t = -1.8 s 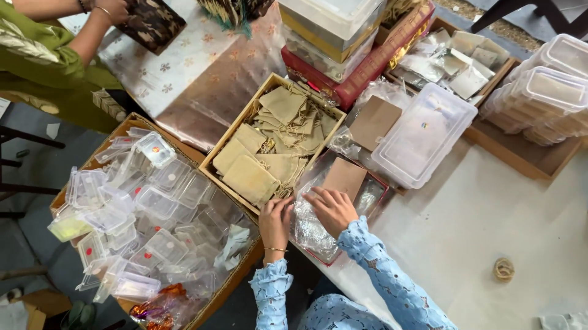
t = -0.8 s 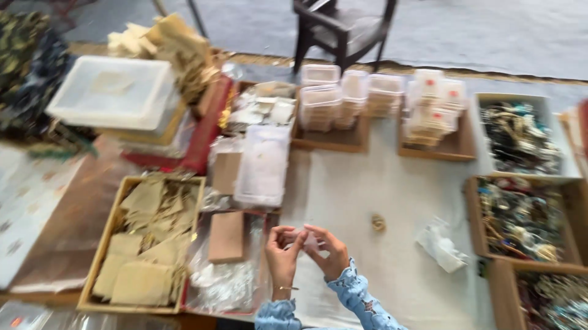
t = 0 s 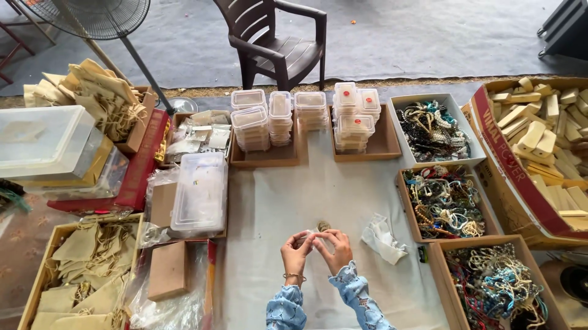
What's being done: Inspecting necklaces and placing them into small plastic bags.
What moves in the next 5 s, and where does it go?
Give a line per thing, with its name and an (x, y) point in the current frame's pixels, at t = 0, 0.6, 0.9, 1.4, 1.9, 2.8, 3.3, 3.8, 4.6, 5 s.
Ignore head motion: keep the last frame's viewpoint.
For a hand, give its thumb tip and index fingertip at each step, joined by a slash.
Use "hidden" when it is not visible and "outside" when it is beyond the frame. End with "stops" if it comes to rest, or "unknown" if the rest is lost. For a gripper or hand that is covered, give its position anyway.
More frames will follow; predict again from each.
small clear plastic zip bag: (311, 240) (312, 238) (308, 243) (315, 240) (313, 239) (325, 243) (321, 246) (314, 242) (320, 250) (311, 243)
left hand: (311, 235)/(308, 232) (309, 240)/(305, 230) (307, 242)/(299, 236) (316, 243)/(311, 231) (318, 242)/(312, 229) (326, 263)/(322, 230) (329, 261)/(320, 228) (311, 245)/(301, 229) (326, 264)/(320, 233) (320, 253)/(307, 228)
right hand: (315, 243)/(318, 235) (312, 245)/(315, 234) (309, 253)/(310, 236) (319, 247)/(320, 234) (322, 243)/(322, 231) (324, 246)/(328, 229) (324, 246)/(328, 233) (329, 243)/(323, 237) (327, 251)/(320, 245) (329, 240)/(326, 225)

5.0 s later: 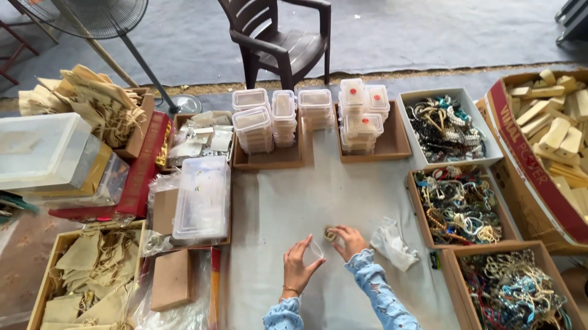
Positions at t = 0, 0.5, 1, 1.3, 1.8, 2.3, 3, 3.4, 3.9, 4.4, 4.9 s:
small clear plastic zip bag: (315, 250) (311, 253) (311, 254) (311, 255) (316, 251) (326, 244) (330, 238) (333, 240) (338, 243) stops
coiled gold necklace: (330, 234) (329, 230) (328, 233) (328, 232) (334, 231) (336, 241) (342, 232) (339, 239) (340, 243) stops
left hand: (324, 261)/(311, 235) (321, 264)/(306, 238) (322, 265)/(306, 239) (322, 266)/(306, 239) (326, 262)/(310, 236) (333, 256)/(321, 228) (336, 251)/(324, 223) (336, 253)/(328, 226) (342, 257)/(336, 232) (346, 256)/(338, 229) (346, 253)/(336, 227)
right hand: (334, 245)/(331, 230) (329, 247)/(321, 230) (333, 242)/(323, 235) (332, 240)/(323, 233) (334, 236)/(330, 226) (337, 239)/(330, 232) (346, 231)/(340, 224) (339, 237)/(334, 232) (340, 238)/(341, 234) stops

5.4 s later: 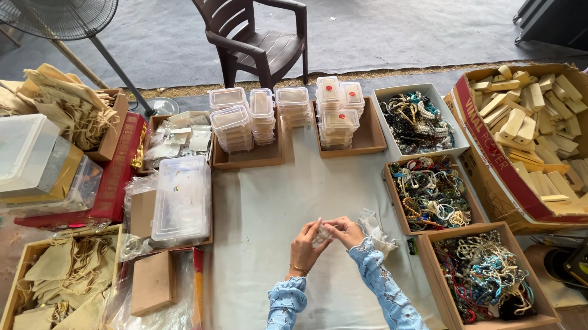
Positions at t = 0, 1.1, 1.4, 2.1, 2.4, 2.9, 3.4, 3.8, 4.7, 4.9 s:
small clear plastic zip bag: (322, 235) (321, 225) (319, 230) (319, 228) (334, 224) (329, 223) (329, 228) (316, 234) (318, 238) (318, 240)
coiled gold necklace: (321, 237) (321, 229) (319, 235) (320, 232) (334, 229) (331, 226) (331, 231) (316, 239) (318, 243) (318, 244)
left hand: (330, 239)/(321, 218) (323, 231)/(314, 214) (316, 226)/(319, 222) (312, 224)/(315, 221) (293, 227)/(297, 223) (292, 228)/(297, 225) (295, 228)/(300, 225) (297, 228)/(302, 225) (314, 234)/(315, 232) (314, 235)/(316, 234)
right hand: (327, 226)/(324, 223) (330, 227)/(327, 221) (323, 230)/(321, 223) (323, 227)/(325, 224) (336, 223)/(339, 222) (334, 224)/(329, 223) (329, 229)/(330, 227) (329, 228)/(326, 227) (317, 237)/(319, 231) (321, 235)/(323, 231)

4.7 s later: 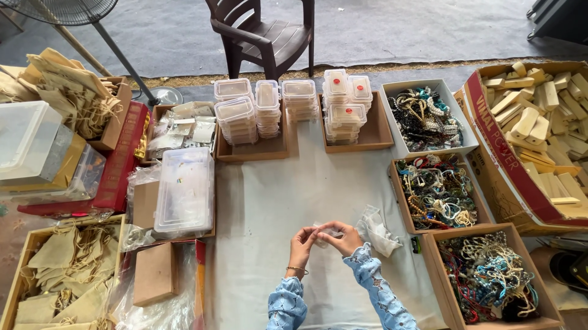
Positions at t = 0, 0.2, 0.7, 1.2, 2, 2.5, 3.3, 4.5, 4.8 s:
small clear plastic zip bag: (321, 236) (321, 238) (326, 222) (331, 227) (323, 234) (321, 236) (319, 230) (326, 238) (327, 239)
coiled gold necklace: (321, 241) (321, 242) (323, 226) (333, 230) (323, 241) (321, 241) (321, 236) (327, 241) (326, 241)
left hand: (317, 232)/(318, 230) (317, 233)/(319, 231) (304, 226)/(308, 223) (292, 226)/(300, 223) (316, 227)/(318, 221) (315, 229)/(317, 229) (314, 229)/(316, 228) (321, 236)/(322, 229) (330, 248)/(326, 230)
right hand: (320, 235)/(322, 229) (324, 233)/(326, 229) (336, 218)/(335, 218) (333, 226)/(333, 225) (327, 229)/(328, 228) (328, 232)/(328, 228) (328, 229)/(324, 224) (333, 233)/(330, 229) (334, 233)/(331, 229)

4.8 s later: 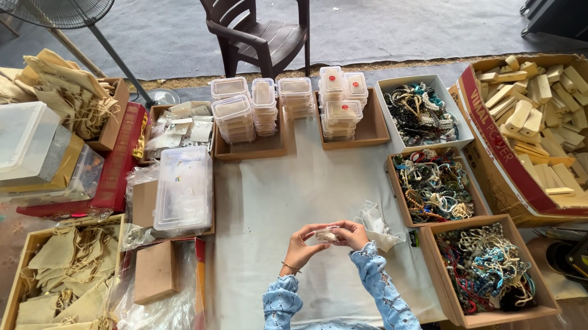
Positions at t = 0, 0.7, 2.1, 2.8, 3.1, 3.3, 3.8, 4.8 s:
small clear plastic zip bag: (326, 235) (323, 232) (322, 235) (323, 237) (317, 236) (292, 234) (270, 230) hidden
coiled gold necklace: (325, 237) (323, 233) (322, 236) (324, 239) (316, 239) (290, 235) (270, 229) hidden
left hand: (329, 243)/(325, 226) (324, 235)/(320, 227) (322, 238)/(319, 229) (322, 240)/(316, 233) (314, 244)/(314, 237) (289, 238)/(286, 230) (270, 232)/(267, 226) (293, 233)/(267, 216)
right hand: (333, 228)/(330, 225) (330, 230)/(326, 228) (326, 234)/(325, 230) (329, 227)/(326, 223) (326, 233)/(328, 225) (333, 249)/(331, 233) stops

